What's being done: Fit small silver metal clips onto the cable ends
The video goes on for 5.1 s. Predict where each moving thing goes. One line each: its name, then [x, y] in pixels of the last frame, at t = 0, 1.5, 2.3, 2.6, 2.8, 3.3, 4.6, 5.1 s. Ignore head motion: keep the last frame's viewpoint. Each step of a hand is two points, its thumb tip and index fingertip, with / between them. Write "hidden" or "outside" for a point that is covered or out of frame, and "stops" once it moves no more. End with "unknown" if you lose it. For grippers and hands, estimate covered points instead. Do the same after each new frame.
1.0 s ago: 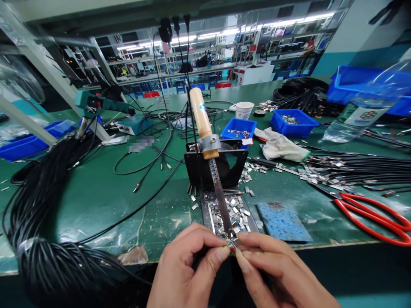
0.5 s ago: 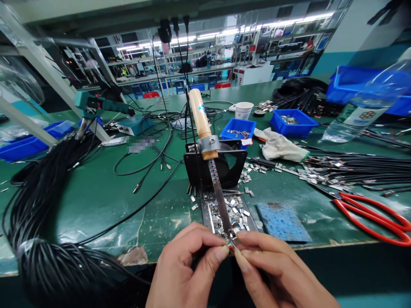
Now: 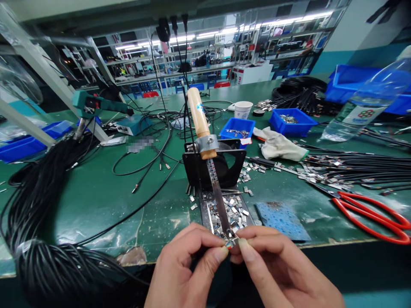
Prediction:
left hand: [224, 247]/[230, 257] [226, 243]/[224, 254] [226, 243]/[225, 253] [225, 242]/[225, 253] [225, 242]/[225, 253] [226, 242]/[225, 253] [224, 242]/[223, 251] [224, 242]/[222, 249]
right hand: [244, 244]/[242, 251] [238, 242]/[238, 254] stops

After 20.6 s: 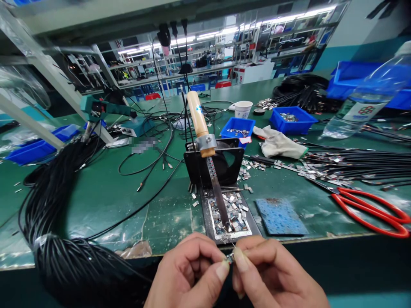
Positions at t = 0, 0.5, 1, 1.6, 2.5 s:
black cable with exposed wire ends: [227, 260] [227, 249] [227, 240] stops
small silver metal connector clip: [231, 258] [231, 246] [230, 237] stops

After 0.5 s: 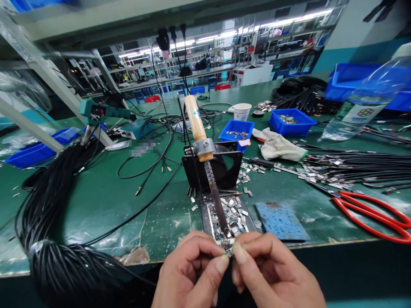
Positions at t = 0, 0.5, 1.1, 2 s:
black cable with exposed wire ends: [226, 256] [226, 247] stops
small silver metal connector clip: [230, 253] [230, 244] stops

